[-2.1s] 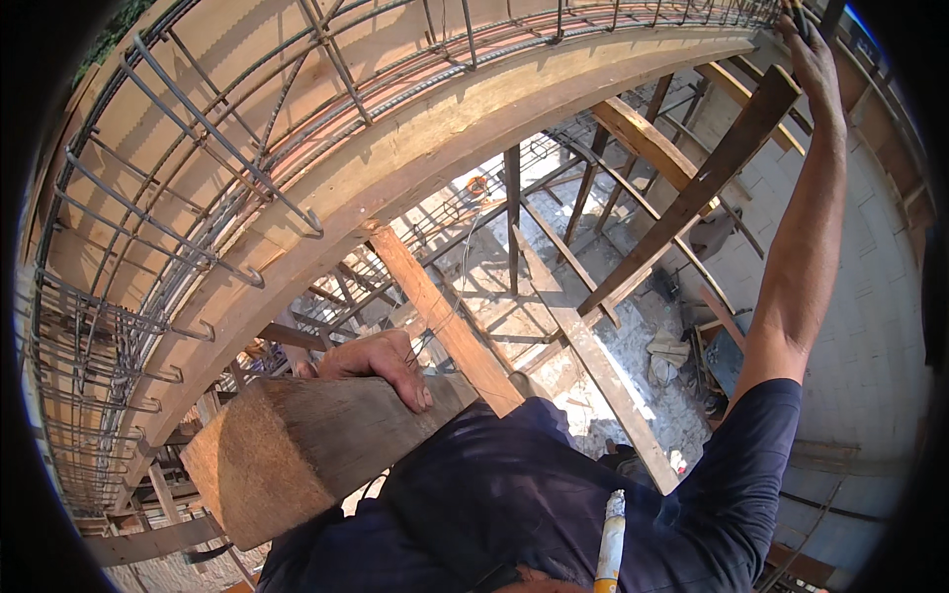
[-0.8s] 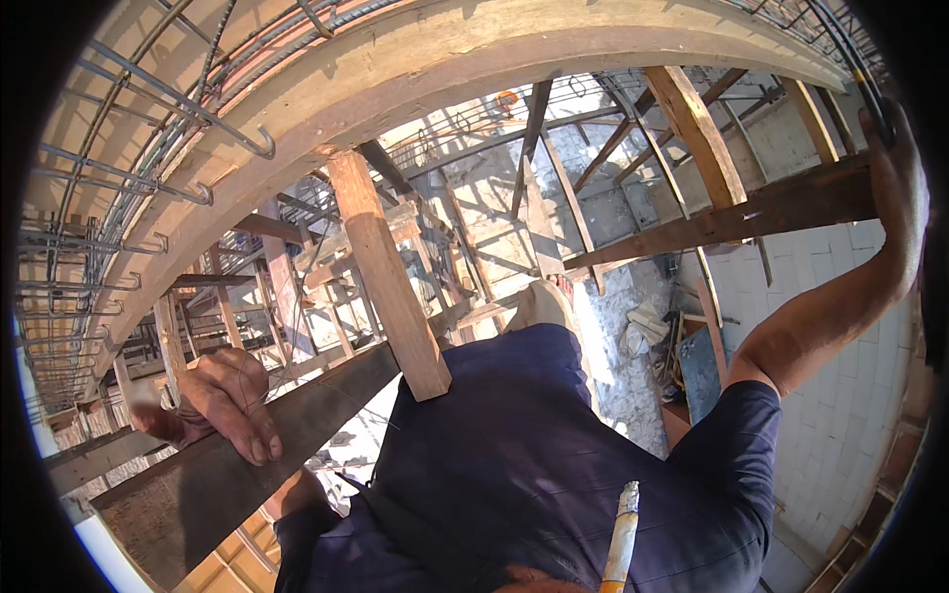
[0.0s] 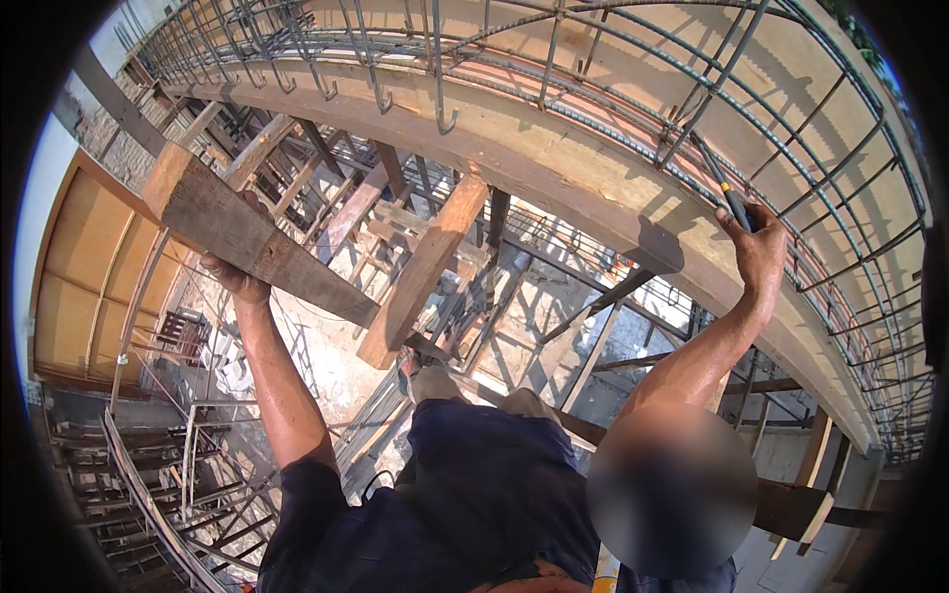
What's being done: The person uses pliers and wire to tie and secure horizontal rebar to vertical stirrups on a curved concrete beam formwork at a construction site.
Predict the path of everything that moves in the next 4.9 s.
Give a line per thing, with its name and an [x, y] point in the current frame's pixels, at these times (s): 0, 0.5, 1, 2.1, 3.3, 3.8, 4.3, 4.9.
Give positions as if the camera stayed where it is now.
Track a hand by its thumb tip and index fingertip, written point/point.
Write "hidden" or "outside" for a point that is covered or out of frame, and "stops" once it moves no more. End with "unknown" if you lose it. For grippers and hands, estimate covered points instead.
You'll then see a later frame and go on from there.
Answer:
black pliers with yellow band: [731, 200] [714, 165] [691, 156] [672, 165] stops
thin tie wire: hidden hidden hidden hidden [404, 114] [503, 163] [502, 236] [542, 253]
left hand: [199, 266]/[237, 195] [206, 258]/[237, 212] [184, 257]/[225, 207] [234, 257]/[259, 212] [384, 124]/[394, 110] outside outside outside
right hand: [721, 215]/[741, 211] [716, 183]/[726, 156] [699, 168]/[698, 144] [759, 176]/[760, 176] [420, 118]/[409, 107] [520, 155]/[518, 156] [518, 231]/[516, 236] [555, 247]/[553, 250]

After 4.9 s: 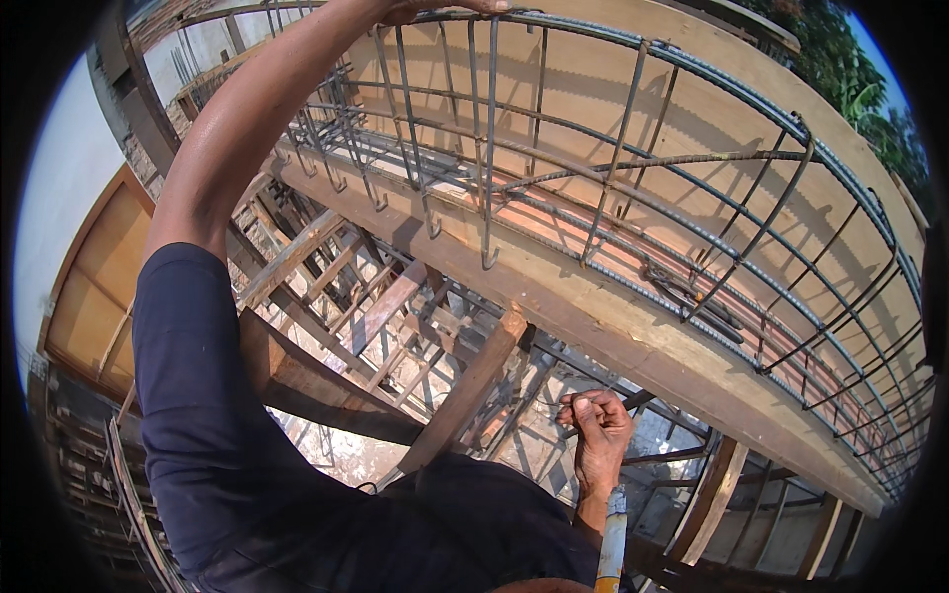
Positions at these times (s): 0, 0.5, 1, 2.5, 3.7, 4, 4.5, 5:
thin tie wire: [569, 403] [572, 401] [575, 406] [550, 406] [556, 406] [561, 406] [561, 413] [579, 389]
hooked steel rebar stirrup: [491, 136] [493, 137] [506, 134] [523, 146] [518, 145] [514, 143] [516, 175] [514, 158]
left hand: [486, 2]/outside [521, 9]/[503, 1] [533, 9]/[518, 0] [480, 3]/outside [539, 1]/[523, 1] [533, 11]/[520, 5] [544, 6]/[519, 3] outside
right hand: [581, 399]/[579, 400] [577, 399]/[576, 403] [582, 407]/[580, 408] [556, 403]/[557, 406] [561, 406]/[561, 409] [567, 406]/[567, 408] [567, 412]/[569, 417] [584, 390]/[585, 395]

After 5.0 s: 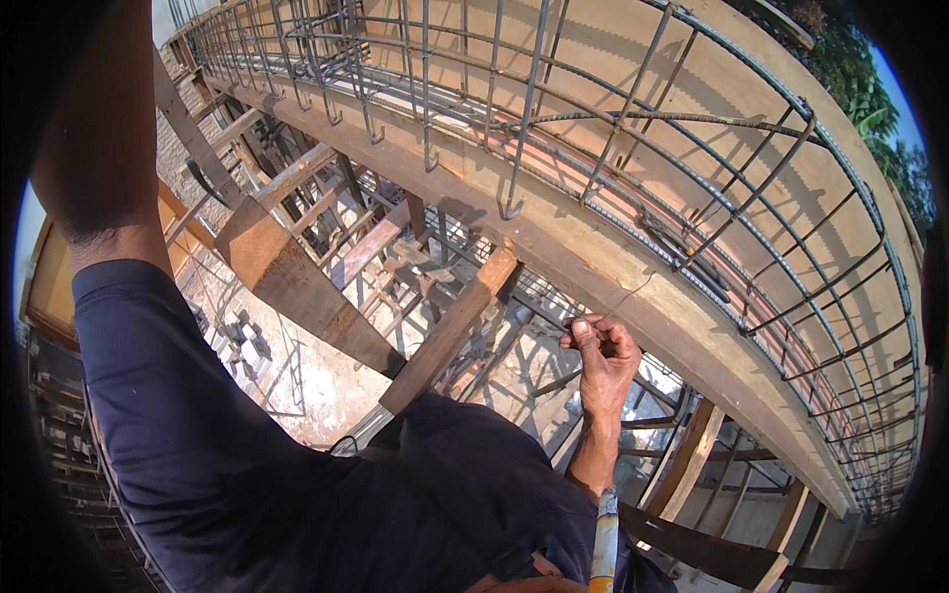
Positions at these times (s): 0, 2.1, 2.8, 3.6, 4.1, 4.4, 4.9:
thin tie wire: [572, 323] [553, 229] [518, 273] [534, 290] [527, 296] [523, 264] [498, 254]
left hand: outside [504, 215]/[509, 192] [495, 268]/[478, 211] [522, 281]/[521, 227] [516, 280]/[513, 246] [475, 261]/[473, 245] [464, 266]/[482, 273]
right hand: [578, 324]/[578, 330] [552, 237]/[562, 212] [522, 282]/[524, 277] [543, 298]/[545, 290] [533, 301]/[538, 298] [538, 262]/[540, 258] [521, 244]/[518, 239]

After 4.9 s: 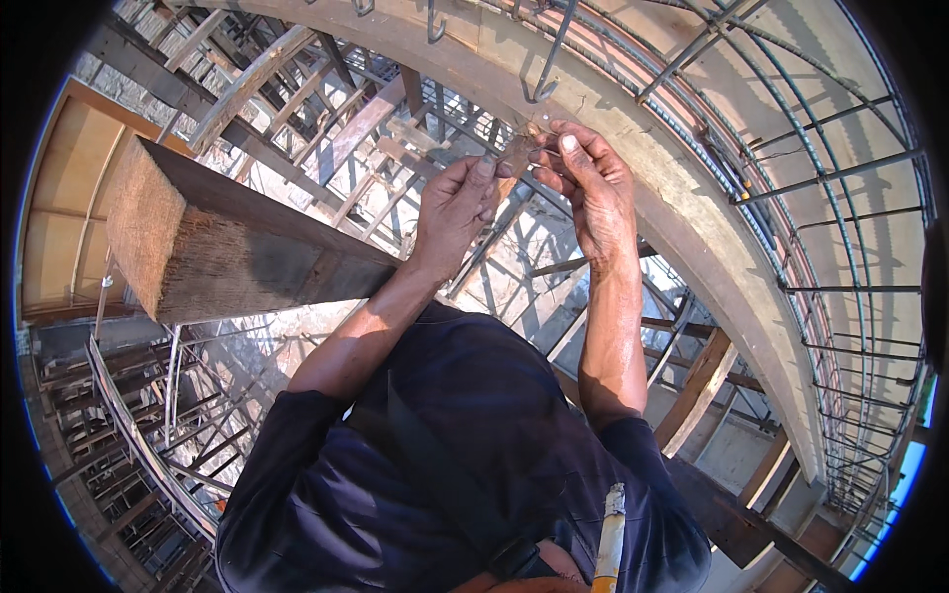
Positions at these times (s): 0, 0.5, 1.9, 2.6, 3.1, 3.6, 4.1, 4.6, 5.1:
thin tie wire: [531, 150] [527, 169] [525, 213] [557, 240] [597, 248] [583, 252] [569, 225] [481, 305] [525, 251]
left hand: [485, 163]/[508, 171] [514, 181]/[521, 169] [514, 214]/[517, 194] [516, 256]/[530, 235] [484, 268]/[510, 262] [430, 330]/[447, 309] [356, 384]/[319, 318] [490, 327]/[488, 263] [496, 250]/[491, 248]
right hand: [563, 141]/[557, 131] [539, 176]/[543, 156] [534, 237]/[532, 223] [616, 251]/[564, 267] [617, 255]/[610, 246] [588, 241]/[585, 241] [577, 237]/[578, 233] [492, 329]/[500, 312] [541, 293]/[552, 280]

